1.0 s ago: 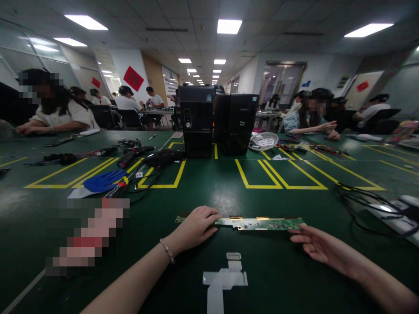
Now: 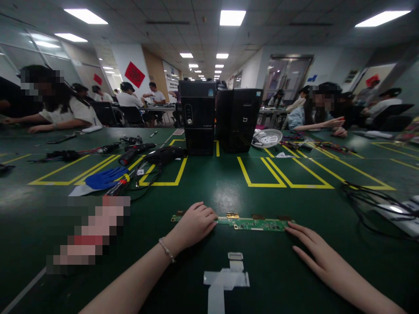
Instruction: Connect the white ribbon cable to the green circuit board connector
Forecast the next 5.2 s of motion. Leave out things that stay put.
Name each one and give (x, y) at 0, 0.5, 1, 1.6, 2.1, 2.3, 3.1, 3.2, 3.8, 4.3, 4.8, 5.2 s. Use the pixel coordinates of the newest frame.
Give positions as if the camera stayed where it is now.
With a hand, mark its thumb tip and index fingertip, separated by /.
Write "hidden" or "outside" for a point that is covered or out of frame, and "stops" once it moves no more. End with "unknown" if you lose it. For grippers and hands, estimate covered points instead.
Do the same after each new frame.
long green circuit board: (230, 222) (218, 219) (204, 216) (202, 215) stops
white ribbon cable: (223, 281) (223, 281) (223, 281) (223, 281) (223, 281) (223, 281) (228, 284) (225, 283) (222, 261) (221, 253) stops
left hand: (215, 223)/(220, 220) (216, 225)/(223, 221) (218, 231)/(225, 222) (216, 228)/(224, 221) (215, 229)/(225, 220) (215, 230)/(224, 219) (235, 268)/(245, 251) (241, 299)/(253, 279) (239, 285)/(244, 249) (237, 260)/(239, 239) (234, 262)/(235, 233) (234, 262)/(235, 234)
right hand: (296, 247)/(286, 230) (265, 246)/(262, 224) (260, 246)/(253, 224) (256, 218)/(247, 213) (246, 222)/(239, 210) (247, 220)/(239, 211) (246, 219)/(242, 213) (246, 219)/(242, 213) (246, 219)/(242, 213) (247, 219)/(243, 213) (248, 219)/(241, 212) (250, 226)/(239, 220)

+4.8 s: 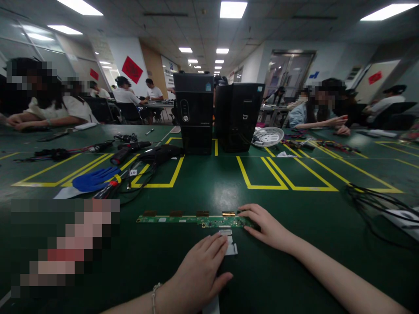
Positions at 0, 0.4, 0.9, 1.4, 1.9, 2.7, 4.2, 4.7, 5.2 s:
right hand: (247, 226)/(239, 218) (249, 235)/(237, 228) (248, 237)/(237, 229) (248, 237)/(237, 228) (248, 236)/(237, 228) (248, 237)/(237, 228) (251, 227)/(237, 228) stops

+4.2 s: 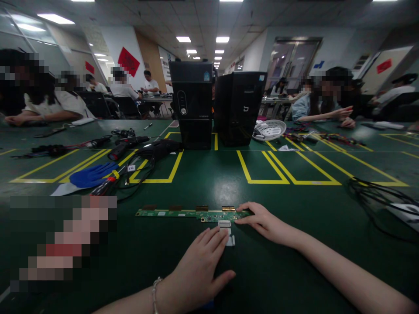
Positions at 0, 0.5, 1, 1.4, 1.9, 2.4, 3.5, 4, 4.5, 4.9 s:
left hand: (235, 276)/(233, 235) (235, 278)/(232, 236) (234, 277)/(231, 235) (235, 280)/(232, 236) (236, 284)/(232, 235) (238, 283)/(231, 234) (234, 278)/(231, 234) (230, 272)/(232, 233) (234, 270)/(232, 233) (233, 267)/(233, 233)

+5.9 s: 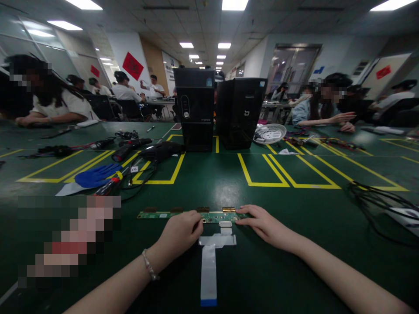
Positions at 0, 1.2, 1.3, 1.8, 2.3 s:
left hand: (201, 222)/(199, 230) (159, 204)/(158, 209) (154, 202)/(155, 206) (144, 197)/(146, 201) (146, 197)/(147, 203)
right hand: (254, 225)/(238, 223) (249, 237)/(234, 224) (248, 237)/(234, 223) (250, 239)/(237, 224) (254, 242)/(242, 225)

